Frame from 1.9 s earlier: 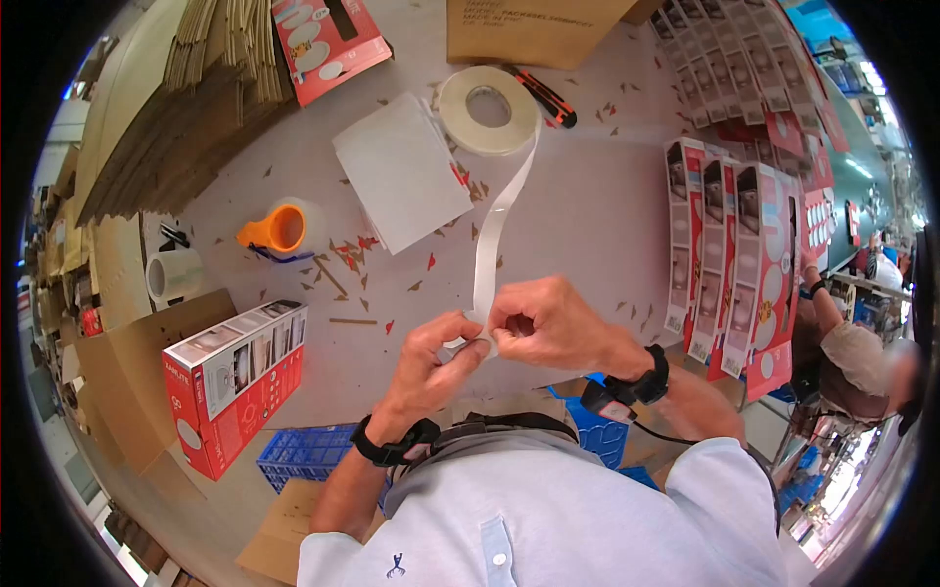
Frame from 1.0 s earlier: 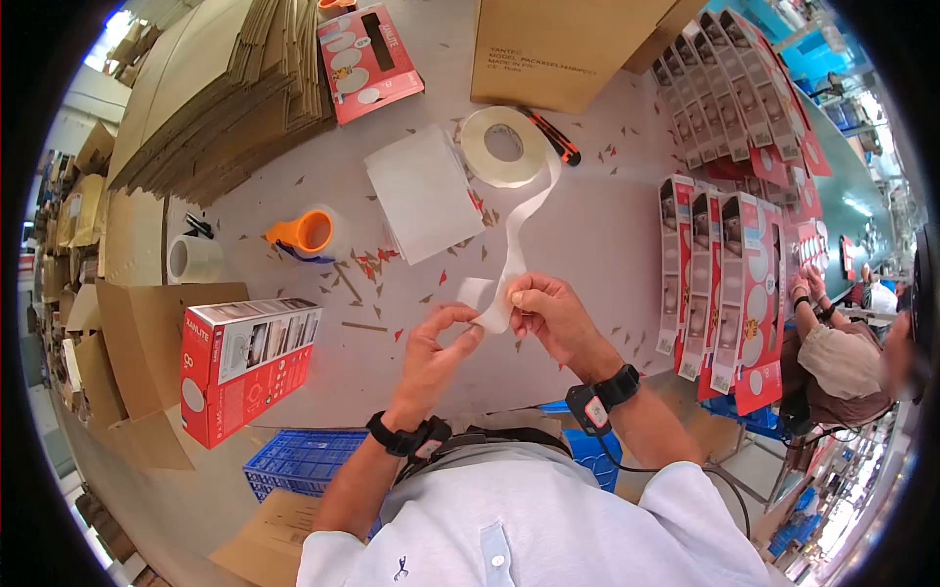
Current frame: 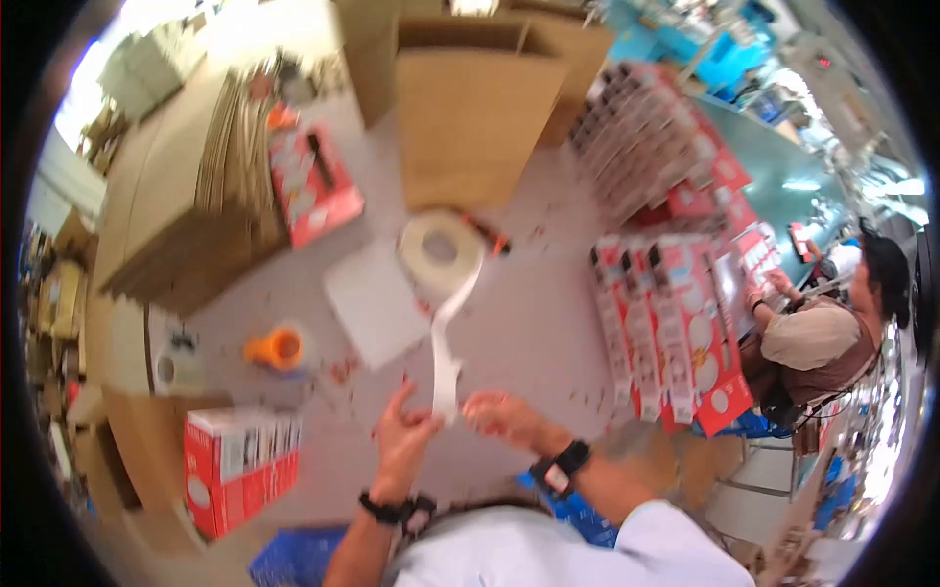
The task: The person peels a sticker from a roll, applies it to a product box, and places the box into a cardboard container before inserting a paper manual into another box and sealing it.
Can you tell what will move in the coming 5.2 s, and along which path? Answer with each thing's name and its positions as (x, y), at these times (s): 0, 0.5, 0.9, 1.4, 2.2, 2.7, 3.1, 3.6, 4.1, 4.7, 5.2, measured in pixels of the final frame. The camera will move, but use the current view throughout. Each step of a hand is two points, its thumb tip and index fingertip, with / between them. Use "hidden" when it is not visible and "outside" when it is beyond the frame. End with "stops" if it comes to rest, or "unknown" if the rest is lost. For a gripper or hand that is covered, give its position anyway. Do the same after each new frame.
white sticker backing strip on a roll: (442, 349) (462, 349) (484, 352) (499, 349) (496, 354) (400, 429) (372, 492) (346, 551) (289, 534) outside outside
red Xanlite product box: (241, 467) (241, 467) (241, 467) (241, 467) (241, 467) (241, 467) (241, 467) (241, 467) (241, 467) (257, 505) (260, 517)
small clear sticker: hidden hidden hidden hidden hidden hidden (392, 479) (376, 523) (352, 507) (279, 522) (298, 512)
left hand: (440, 420)/(415, 385) (436, 422)/(420, 397) (432, 421)/(431, 419) (427, 419)/(426, 419) (417, 411)/(421, 419) (385, 452)/(376, 432) (383, 482)/(373, 466) (366, 532)/(371, 540) (254, 543)/(215, 526) (286, 523)/(249, 499) (293, 533)/(264, 524)
right hand: (472, 412)/(465, 411) (446, 397)/(441, 400) (444, 392)/(437, 394) (441, 389)/(434, 392) (452, 390)/(444, 393) (425, 425)/(424, 425) (398, 471)/(394, 470) (371, 498)/(384, 522) (342, 493)/(348, 496) (297, 521)/(291, 521) (308, 510)/(305, 510)

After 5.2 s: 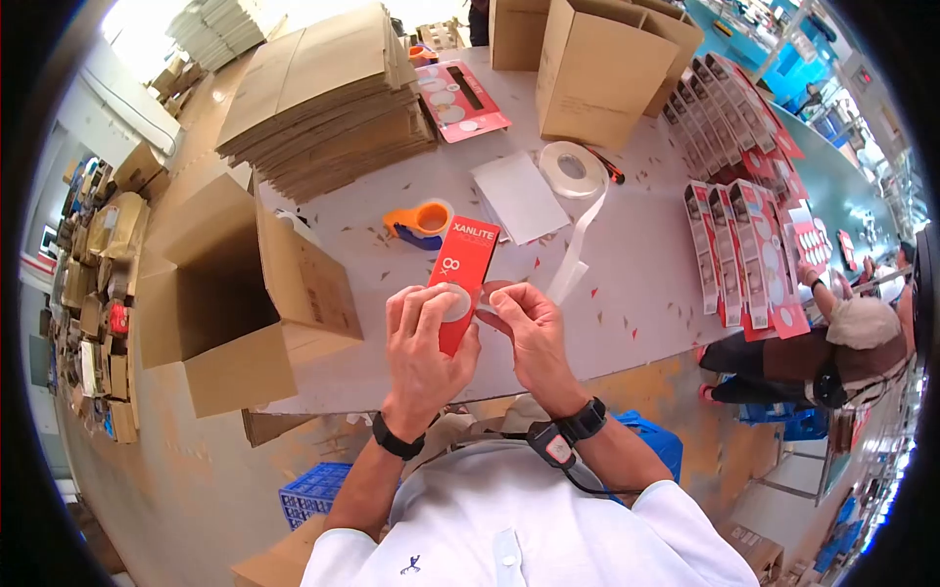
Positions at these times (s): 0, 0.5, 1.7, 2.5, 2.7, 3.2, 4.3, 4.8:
red Xanlite product box: (458, 282) (459, 280) (455, 276) (392, 120) (184, 140) (110, 283) (211, 289) (211, 289)
left hand: (468, 326)/(454, 295) (468, 328)/(467, 295) (461, 326)/(449, 318) (282, 324)/(262, 298) (281, 369)/(269, 333) (282, 376)/(266, 340) (277, 359)/(261, 320) (442, 420)/(438, 379)
right hand: (498, 295)/(492, 298) (495, 293)/(487, 293) (472, 291)/(483, 217) outside (253, 1)/outside (94, 242)/(74, 238) (220, 113)/(232, 98) (606, 288)/(607, 291)

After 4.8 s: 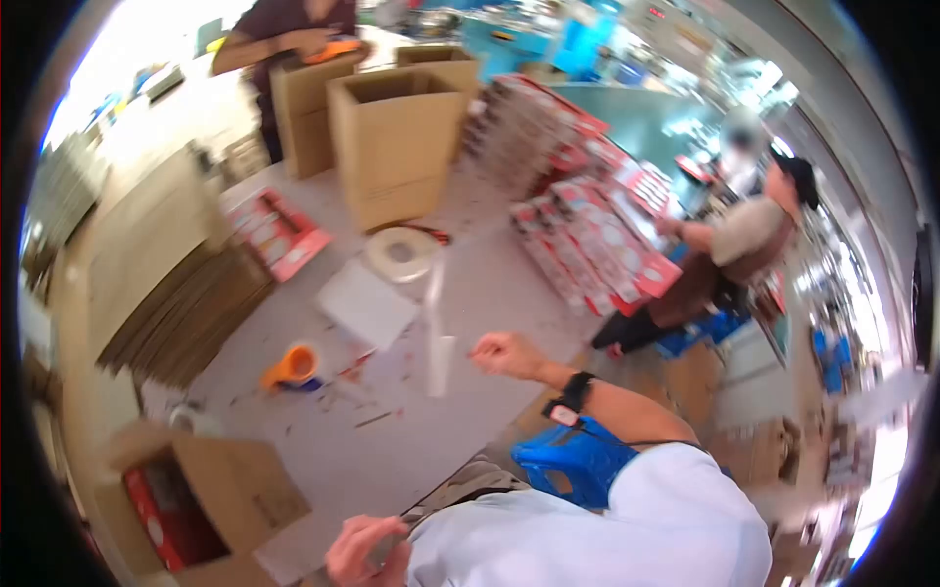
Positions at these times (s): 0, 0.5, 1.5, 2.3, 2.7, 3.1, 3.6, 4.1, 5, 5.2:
red Xanlite product box: (617, 242) (620, 239) (537, 307) (403, 427) (398, 421) (398, 417) (398, 405) (415, 415) (405, 419) (408, 419)
white paper manual: (367, 304) (367, 304) (367, 304) (367, 304) (359, 298) (354, 296) (412, 438) (537, 397) (477, 397) (461, 393)
left hand: (411, 548)/(388, 523) (730, 310)/(803, 235) (441, 490)/(440, 475) (417, 479)/(406, 439) (429, 466)/(409, 429) (417, 446)/(394, 425) (410, 454)/(413, 455) (379, 457)/(364, 437) (381, 457)/(336, 433) (382, 456)/(336, 431)
right hand: (477, 356)/(479, 357) (669, 279)/(654, 286) (584, 320)/(572, 301) (479, 373)/(468, 358) (346, 352)/(340, 327) (365, 325)/(360, 324) (456, 451)/(452, 444) (572, 415)/(566, 412) (500, 406)/(493, 406) (480, 412)/(479, 413)

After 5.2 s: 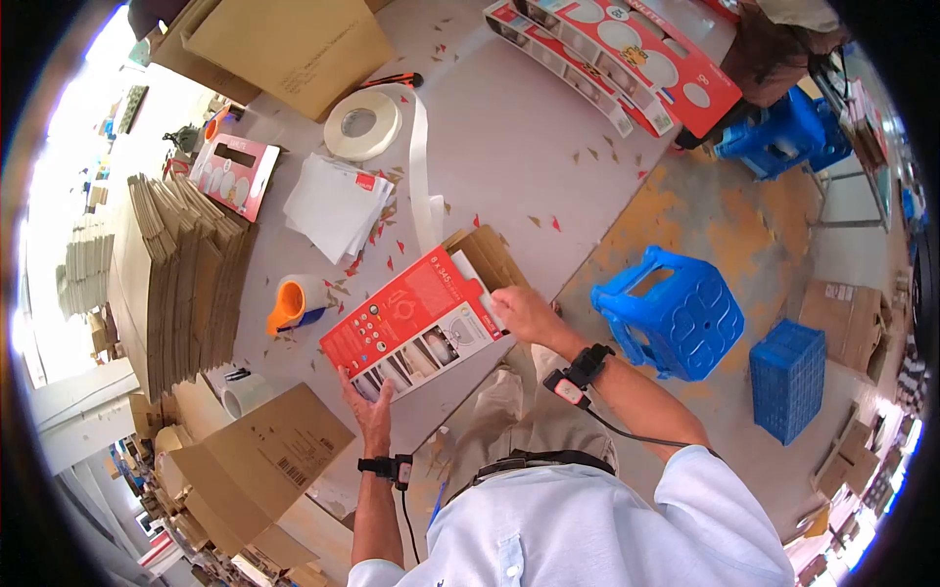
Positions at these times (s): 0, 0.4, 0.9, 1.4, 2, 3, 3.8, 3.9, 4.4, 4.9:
red Xanlite product box: (416, 326) (409, 324) (355, 336) (333, 388) (322, 393) (317, 378) (316, 383) (317, 376) (328, 379) (328, 372)
left hand: (389, 382)/(338, 366) (389, 383)/(340, 369) (350, 408)/(300, 391) (282, 422)/(243, 399) (254, 418)/(230, 409) (275, 401)/(259, 398) (304, 454)/(285, 415) (289, 437)/(283, 408) (297, 435)/(283, 415) (296, 434)/(246, 404)
right hand: (495, 306)/(497, 305) (479, 307)/(477, 305) (363, 343)/(376, 323) (366, 417)/(363, 400) (334, 378)/(321, 338) (314, 343)/(309, 339) (349, 402)/(332, 377) (357, 375)/(337, 367) (353, 390)/(332, 360) (368, 375)/(338, 320)

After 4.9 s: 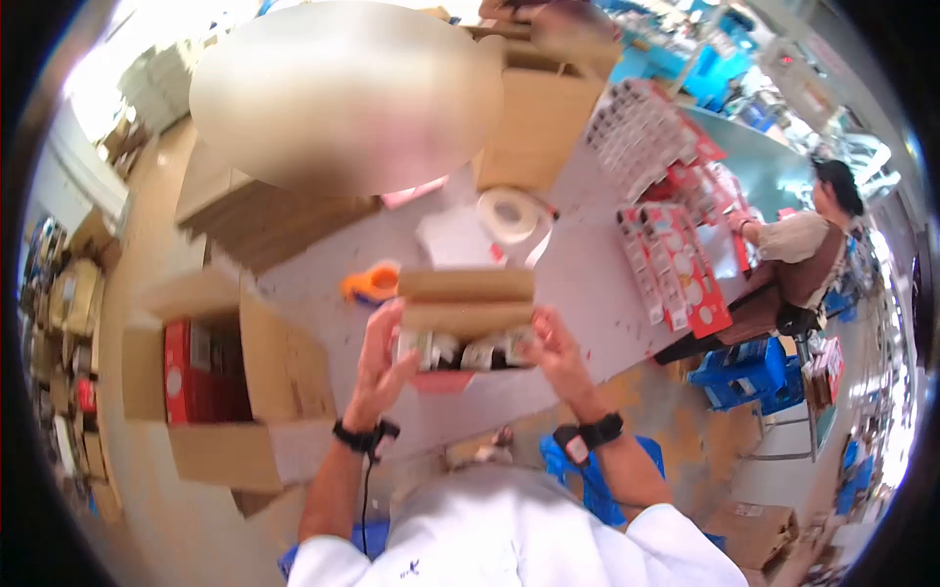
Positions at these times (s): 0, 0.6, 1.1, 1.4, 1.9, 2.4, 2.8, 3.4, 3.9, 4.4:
left hand: (413, 357)/(397, 304) (413, 356)/(409, 341) (413, 360)/(419, 347) (392, 371)/(405, 344) (408, 369)/(424, 337) (429, 362)/(436, 346) (427, 374)/(434, 349) (432, 365)/(437, 339) (452, 342)/(407, 291) (451, 346)/(426, 303)
right hand: (516, 348)/(520, 307) (517, 351)/(511, 333) (517, 378)/(508, 357) (501, 378)/(490, 354) (515, 372)/(506, 348) (517, 369)/(509, 353) (618, 127)/(616, 77) (499, 330)/(507, 292) (481, 350)/(497, 306) (475, 313)/(462, 278)

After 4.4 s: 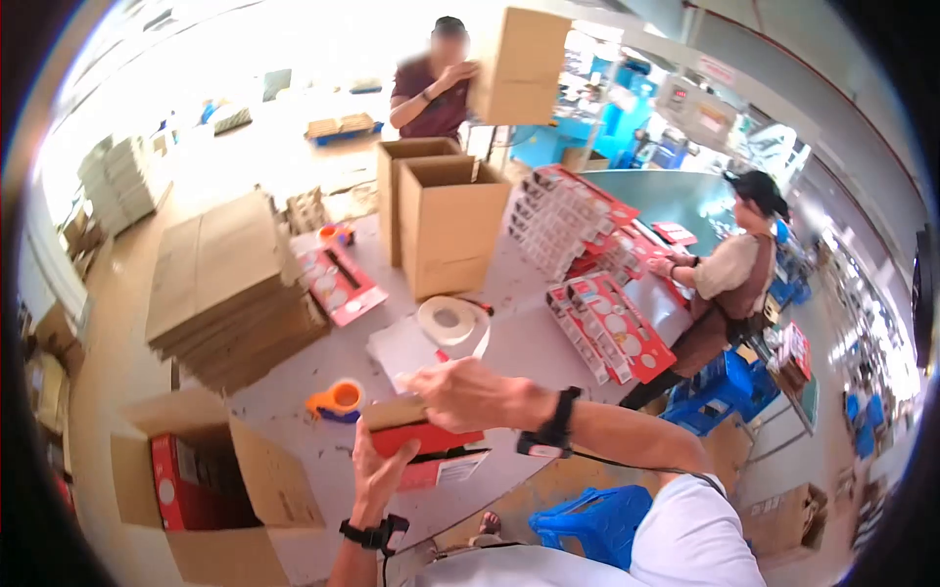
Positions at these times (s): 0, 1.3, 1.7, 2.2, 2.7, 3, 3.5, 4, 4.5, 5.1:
right hand: (431, 410)/(414, 384) (500, 276)/(480, 248) (506, 275)/(494, 259) (524, 247)/(519, 232) (510, 401)/(479, 378) (474, 433)/(465, 395) (450, 445)/(447, 407) (456, 442)/(453, 410) stops

